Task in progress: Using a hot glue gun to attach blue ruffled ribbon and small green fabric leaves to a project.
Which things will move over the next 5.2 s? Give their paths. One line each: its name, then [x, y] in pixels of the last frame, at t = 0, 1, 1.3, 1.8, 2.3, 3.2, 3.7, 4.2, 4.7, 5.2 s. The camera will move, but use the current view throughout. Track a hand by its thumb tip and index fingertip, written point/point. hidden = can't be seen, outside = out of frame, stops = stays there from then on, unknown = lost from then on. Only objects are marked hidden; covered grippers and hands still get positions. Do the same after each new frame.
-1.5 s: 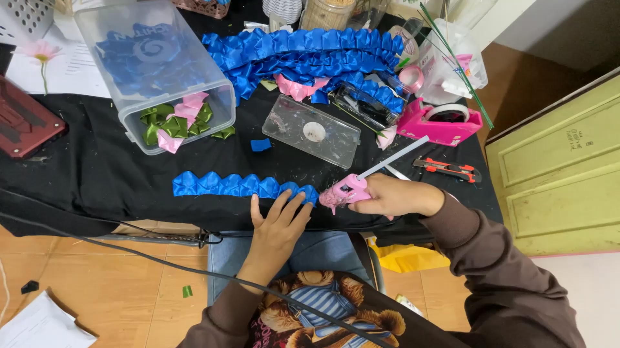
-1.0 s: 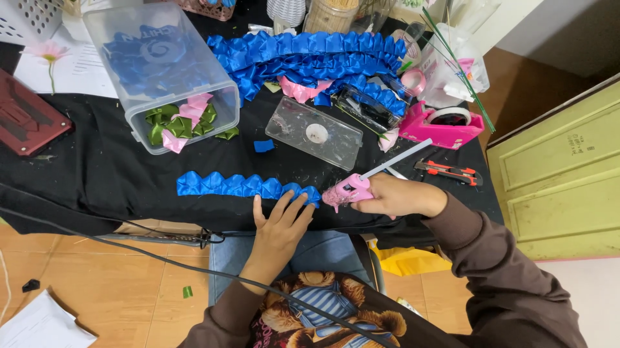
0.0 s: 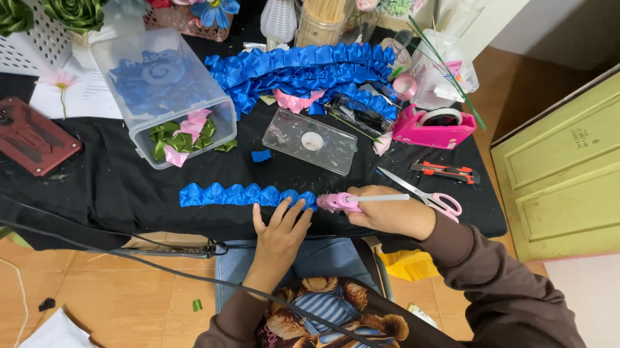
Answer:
pink hot glue gun: [341, 202] [369, 160] [366, 161] stops
blue ruffled ribbon strip: [248, 195] [244, 195] [251, 185] [258, 187] [258, 187] [252, 186] [250, 188] [251, 188] stops
folded blue ribbon petal: [261, 156] [261, 156] [261, 156] [263, 152] [294, 192] [317, 203] stops
left hand: [308, 217]/[309, 209] [303, 222]/[301, 204] [303, 220]/[302, 204] [262, 162]/[260, 151] [304, 201]/[307, 163] [294, 214]/[300, 206] [291, 217]/[305, 208] [291, 228]/[307, 211] [291, 228]/[308, 211] [294, 228]/[311, 205]
right hand: [347, 214]/[354, 210] [369, 172]/[365, 178] [369, 172]/[375, 178] [379, 177]/[388, 176] [337, 206]/[343, 185] [323, 210]/[323, 204] [322, 213]/[322, 206] [329, 220]/[325, 211] [329, 227]/[324, 209] [330, 226]/[325, 206]

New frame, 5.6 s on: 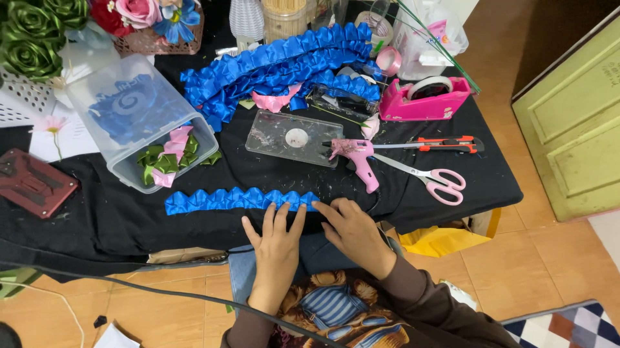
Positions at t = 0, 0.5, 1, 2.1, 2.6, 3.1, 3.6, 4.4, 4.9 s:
blue ruffled ribbon strip: [241, 199] [242, 199] [242, 199] [236, 200] [234, 199] [226, 201] [234, 207] [237, 207] [239, 205]
left hand: [289, 232]/[303, 208] [289, 232]/[302, 206] [292, 231]/[303, 208] [299, 207]/[296, 204] [296, 198]/[295, 194] [279, 193]/[279, 190] [292, 218]/[293, 213] [299, 218]/[301, 211] [300, 216]/[300, 203]
right hand: [324, 222]/[315, 203] [326, 223]/[315, 204] [326, 224]/[314, 206] [313, 209]/[305, 196] [311, 191]/[303, 184] [305, 202]/[304, 185] [317, 203]/[310, 191] [326, 207]/[305, 199] [321, 205]/[305, 198]

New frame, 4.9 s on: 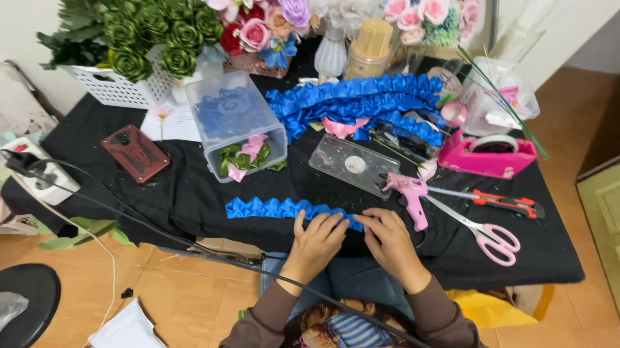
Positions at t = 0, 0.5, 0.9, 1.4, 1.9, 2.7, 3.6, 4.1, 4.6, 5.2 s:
pink hot glue gun: [410, 189] [410, 189] [410, 189] [410, 189] [404, 187] [421, 195] [390, 222] stops
folded blue ribbon petal: hidden hidden hidden [264, 133] [328, 182] [317, 190] stops
left hand: [345, 233]/[348, 221] [275, 172]/[274, 171] [266, 131]/[255, 128] [261, 134]/[259, 134] [314, 185]/[321, 178] [343, 244]/[346, 234] [339, 240]/[344, 231] [331, 234]/[344, 225] [330, 234]/[342, 224] [335, 238]/[345, 234]
right hand: [367, 228]/[354, 217] [415, 205]/[407, 197] [432, 198]/[427, 192] [422, 195]/[423, 191] [401, 209]/[419, 197] [412, 225]/[400, 206] [399, 245]/[402, 246] [395, 242]/[401, 241] [396, 241]/[399, 239] [397, 238]/[400, 235]

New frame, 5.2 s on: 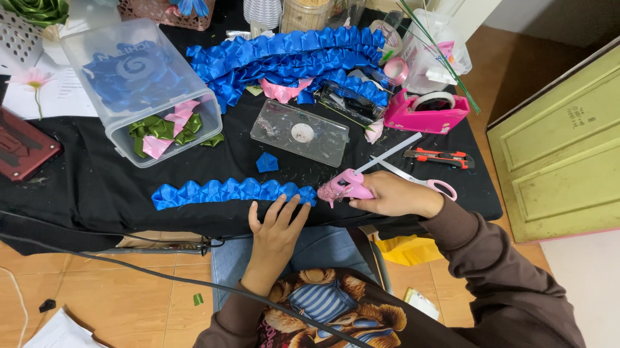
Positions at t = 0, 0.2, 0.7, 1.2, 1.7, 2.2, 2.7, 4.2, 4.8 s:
pink hot glue gun: [345, 187] [345, 187] [345, 187] [341, 191] [370, 156] [364, 150] [363, 152] stops
folded blue ribbon petal: [267, 162] [267, 162] [267, 162] [267, 162] [267, 162] [267, 162] [268, 165] [310, 189] [324, 198]
left hand: [293, 213]/[303, 207] [297, 215]/[307, 205] [295, 213]/[306, 205] [297, 214]/[305, 205] [306, 216]/[307, 203] [261, 164]/[254, 152] [261, 167]/[259, 157] [306, 191]/[306, 162] [296, 212]/[298, 204]
right hand: [355, 203]/[357, 200] [355, 204]/[358, 201] [355, 202]/[360, 200] [354, 202]/[359, 200] [363, 181]/[369, 183] [366, 173]/[373, 170] [357, 173]/[362, 160] [316, 194]/[318, 167] [327, 197]/[325, 180]

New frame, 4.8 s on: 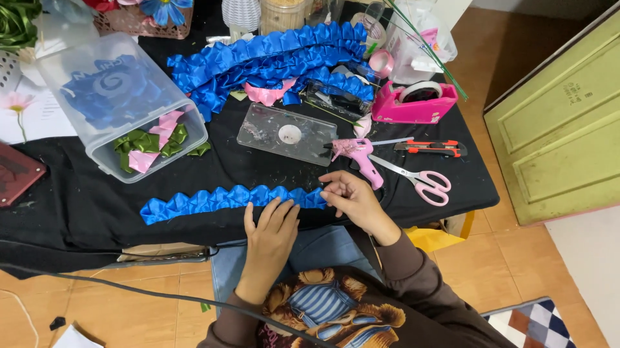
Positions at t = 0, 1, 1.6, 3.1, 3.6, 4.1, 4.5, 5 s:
blue ruffled ribbon strip: [233, 197] [233, 197] [234, 198] [233, 196] [228, 198] [230, 204] [283, 211] [278, 242]
left hand: [291, 214]/[293, 206] [302, 222]/[304, 206] [305, 223]/[306, 206] [304, 207]/[302, 191] [298, 193]/[293, 186] [283, 214]/[277, 198] [275, 219]/[283, 204] [253, 252]/[255, 229]
right hand: [323, 196]/[320, 179] [321, 204]/[302, 197] [322, 204]/[315, 191] [343, 205]/[331, 193] [332, 200]/[328, 181] [310, 215]/[304, 193] [298, 219]/[291, 190] [323, 222]/[304, 214]

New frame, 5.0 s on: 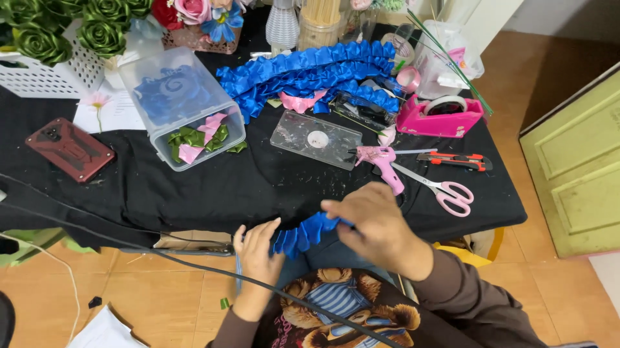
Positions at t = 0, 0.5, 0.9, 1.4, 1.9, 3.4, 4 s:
pink hot glue gun: [380, 159] [380, 159] [380, 159] [380, 159] [380, 153] [354, 169] [343, 178]
blue ruffled ribbon strip: [298, 236] [253, 174] [250, 178] [241, 176] [241, 176] [229, 183] [231, 184]
left hand: [275, 244]/[279, 222] [201, 187]/[204, 168] [210, 178]/[207, 164] [215, 123]/[210, 124] [223, 110]/[210, 105] [310, 204]/[308, 190] [312, 205]/[305, 194]
right hand: [341, 214]/[324, 202] [306, 181]/[302, 154] [298, 185]/[293, 161] [373, 156]/[375, 145] [387, 158]/[397, 157] [342, 191]/[355, 200] [353, 195]/[355, 194]

